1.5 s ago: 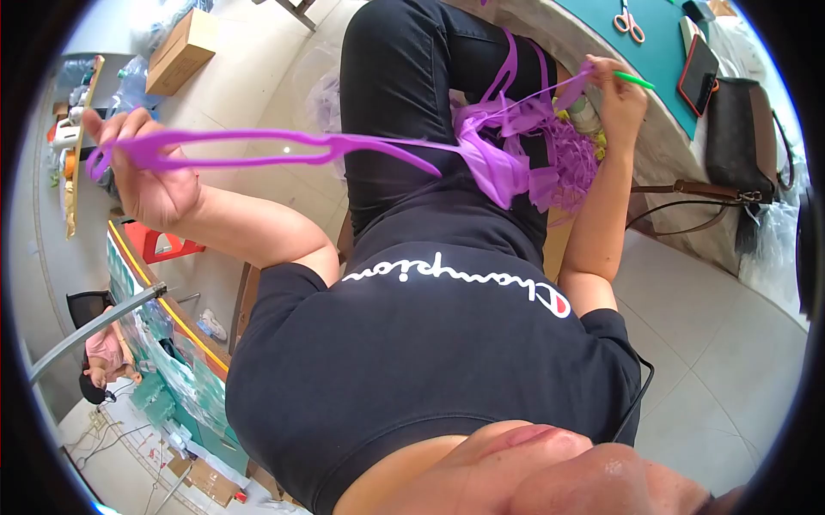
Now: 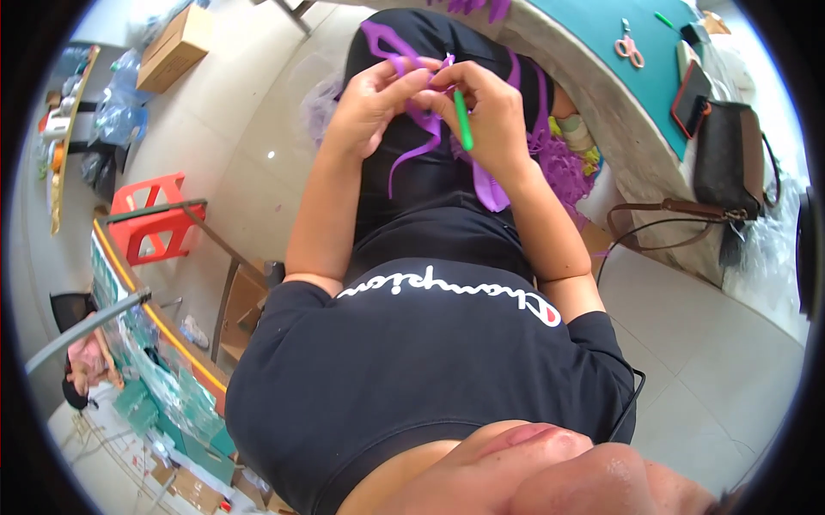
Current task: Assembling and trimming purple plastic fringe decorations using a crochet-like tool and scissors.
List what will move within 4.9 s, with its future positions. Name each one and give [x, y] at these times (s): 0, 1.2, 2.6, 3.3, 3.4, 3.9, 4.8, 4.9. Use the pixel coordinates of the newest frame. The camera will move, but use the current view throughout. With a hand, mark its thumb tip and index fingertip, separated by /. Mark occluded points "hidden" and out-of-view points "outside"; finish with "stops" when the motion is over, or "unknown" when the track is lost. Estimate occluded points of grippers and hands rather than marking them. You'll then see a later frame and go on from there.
pink-handled scissors: [628, 45] [477, 146] [469, 151] [463, 148] [463, 148] [506, 118] [634, 77] [637, 77]
green-handled pick tool: [462, 113] [503, 153] [501, 159] [495, 156] [495, 156] [537, 124] hidden hidden
purple slotted strap: [412, 88] [418, 95] [416, 99] [415, 96] [415, 96] [413, 98] outside outside
left hand: [421, 70]/[432, 64] [433, 107]/[432, 74] [430, 99]/[428, 73] [438, 107]/[429, 73] [438, 107]/[430, 72] [438, 111]/[424, 70] [461, 51]/[479, 48] [453, 42]/[470, 45]
right hand: [430, 94]/[446, 80] [483, 171]/[471, 161] [468, 169]/[461, 156] [458, 163]/[457, 145] [457, 164]/[456, 145] [499, 127]/[495, 111] unknown

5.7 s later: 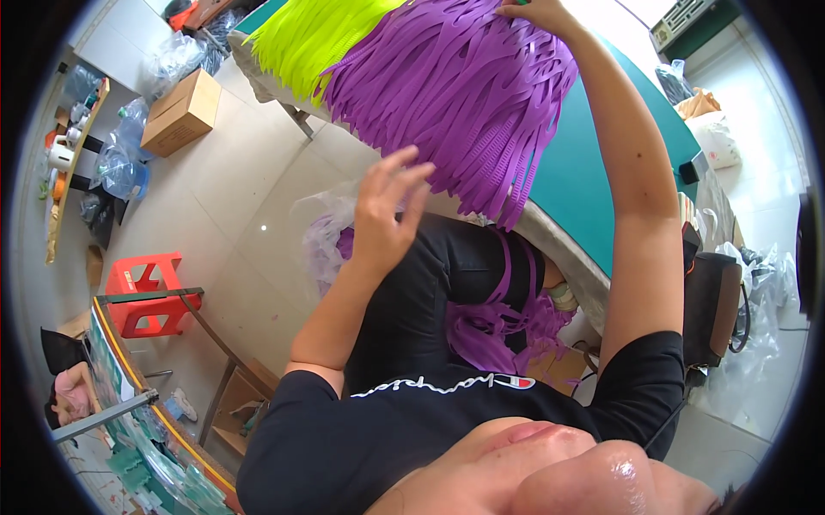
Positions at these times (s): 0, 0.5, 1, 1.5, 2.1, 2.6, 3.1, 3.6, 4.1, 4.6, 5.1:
green-handled pick tool: [521, 3] [555, 176] [547, 331] [551, 320] [567, 355] [682, 377] [727, 442] [589, 377] [584, 416] [562, 370] [585, 357]
crumpled purple molded sheet: [486, 337] [492, 346] [491, 358] [498, 366] [515, 365] [598, 375] [641, 426] [542, 362] [546, 365] [494, 371] [515, 364]
left hand: [416, 186]/[416, 167] [478, 359]/[475, 333] [474, 363]/[479, 355] [482, 369]/[492, 360] [516, 378]/[517, 377] [700, 387]/[696, 393] [717, 426]/[717, 409] [528, 369]/[542, 340] [533, 348]/[534, 325] [499, 357]/[537, 369] [482, 382]/[489, 348]
right hand: [498, 10]/[507, 10] [598, 64]/[597, 54] [536, 329]/[541, 326] [538, 319]/[539, 317] [555, 356]/[558, 349] [670, 374]/[672, 361] [721, 418]/[727, 399] [584, 362]/[589, 354] [579, 392]/[585, 388] [551, 375]/[527, 369] [562, 353]/[572, 352]

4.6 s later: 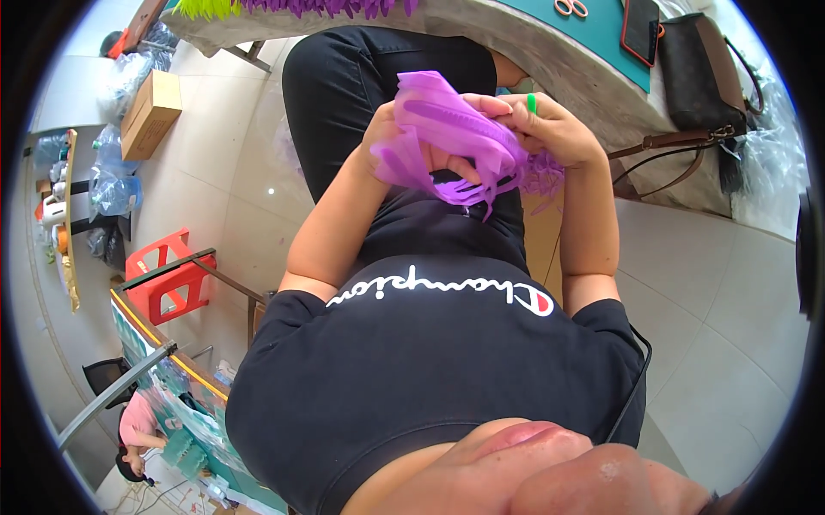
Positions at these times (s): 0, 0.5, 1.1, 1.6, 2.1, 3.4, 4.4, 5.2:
green-handled pick tool: [531, 106] [556, 89] [539, 128] [549, 102] [570, 120] [669, 133] [510, 179] [669, 193]
crumpled purple molded sheet: [451, 135] [489, 143] [455, 115] [465, 130] [456, 134] [486, 165] [454, 135] [460, 144]
left hand: [424, 82]/[494, 104] [451, 165]/[458, 139] [443, 115]/[479, 92] [453, 121]/[460, 106] [468, 132]/[469, 118] [472, 172]/[468, 167] [462, 114]/[466, 118] [446, 111]/[432, 84]
right hand: [513, 106]/[491, 123] [519, 83]/[540, 93] [515, 125]/[515, 122] [519, 99]/[515, 103] [583, 101]/[548, 118] [651, 79]/[655, 67] [490, 147]/[492, 138] [641, 146]/[657, 161]

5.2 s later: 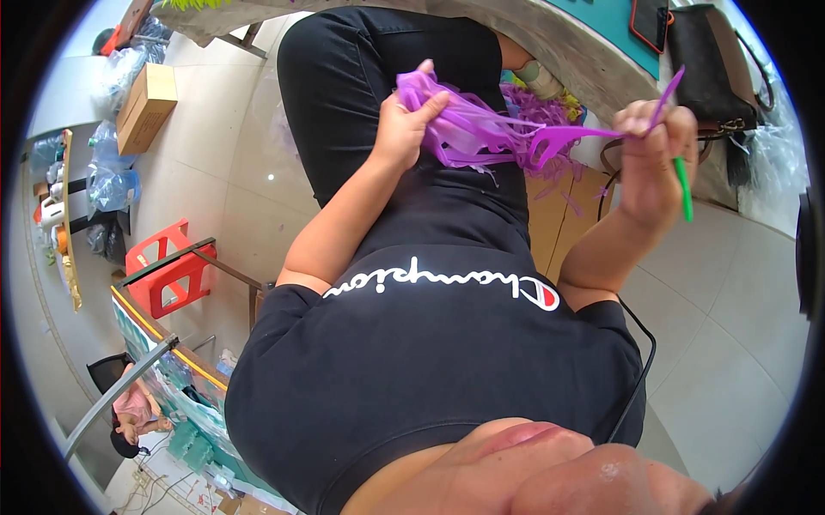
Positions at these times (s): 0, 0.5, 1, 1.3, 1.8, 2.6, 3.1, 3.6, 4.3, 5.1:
green-handled pick tool: [682, 183] hidden hidden hidden outside outside hidden [492, 15] [530, 53] [611, 7]
crumpled purple molded sheet: [462, 126] [467, 118] [458, 118] [448, 97] [430, 58] [450, 73] [445, 76] [435, 62] [452, 69] [474, 95]
purple slotted strap: [552, 140] outside outside outside hidden hidden hidden hidden hidden hidden
left hand: [446, 93]/[431, 65] [465, 106]/[456, 62] [466, 122]/[471, 78] [458, 98]/[462, 65] [424, 46]/[430, 43] [450, 64]/[454, 62] [441, 64]/[449, 61] [436, 52]/[443, 48] [457, 64]/[456, 53] [476, 126]/[480, 116]

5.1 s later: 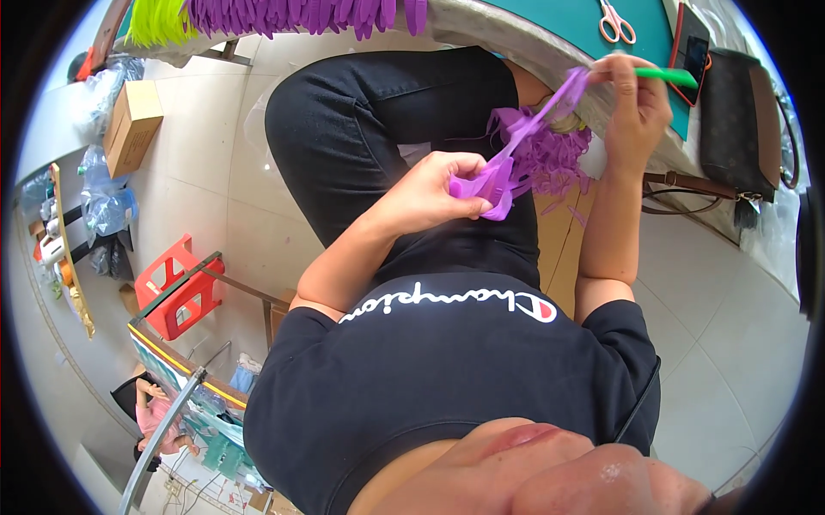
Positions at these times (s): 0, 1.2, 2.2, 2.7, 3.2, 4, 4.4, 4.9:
green-handled pick tool: [655, 75] [532, 191] hidden hidden hidden [557, 129] [579, 114] [550, 137]
crumpled purple molded sheet: [491, 180] [463, 132] [453, 127] [480, 145] [474, 138] [446, 115] [460, 136] [461, 141]
purple slotted strap: hidden hidden [633, 179] outside outside hidden hidden hidden
left hand: [491, 212]/[495, 197] [467, 115]/[468, 112] [455, 123]/[424, 77] [480, 153]/[488, 117] [471, 138]/[486, 113] [420, 124]/[420, 63] [463, 156]/[473, 115] [476, 151]/[473, 127]
right hand: [620, 61]/[612, 57] [504, 163]/[503, 152] [780, 233]/[770, 224] unknown

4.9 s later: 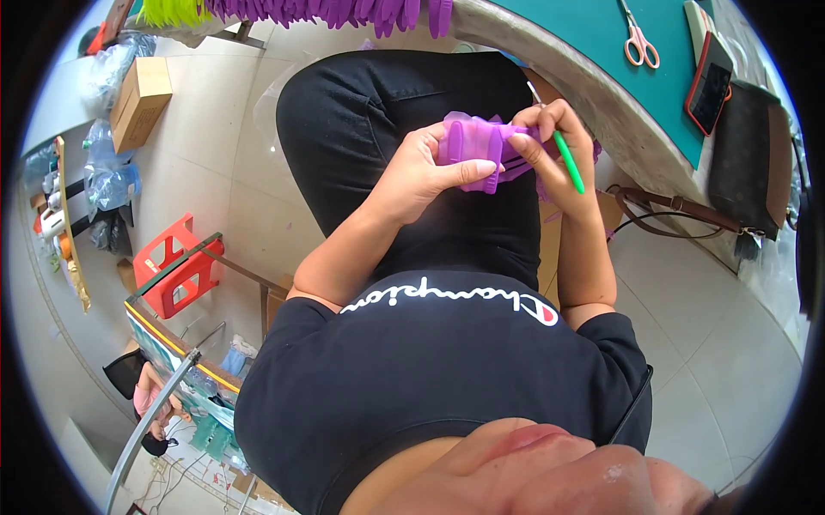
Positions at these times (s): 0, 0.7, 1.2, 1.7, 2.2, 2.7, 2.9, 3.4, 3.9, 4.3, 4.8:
pink-handled scissors: [637, 39] [637, 39] [637, 39] [637, 39] [637, 39] [545, 176] [521, 194] [520, 186] [518, 187] stops
green-handled pick tool: [566, 157] [567, 154] [562, 173] [548, 190] [659, 65] [583, 191] [558, 210] [557, 202] [552, 206] stops
left hand: [491, 164]/[490, 138] [478, 142]/[485, 134] [477, 139]/[479, 128] [478, 140]/[480, 130] [486, 152]/[494, 138] [478, 141]/[485, 121] [480, 142]/[483, 120] [486, 148]/[483, 121] [490, 157]/[485, 131] stops
right hand: [516, 137]/[542, 135] [521, 151]/[522, 141] [521, 152]/[523, 141] [515, 160]/[516, 153] [656, 47]/[660, 40] [553, 208]/[538, 177] [533, 222]/[512, 204] [532, 213]/[511, 195] [523, 217]/[511, 191] stops

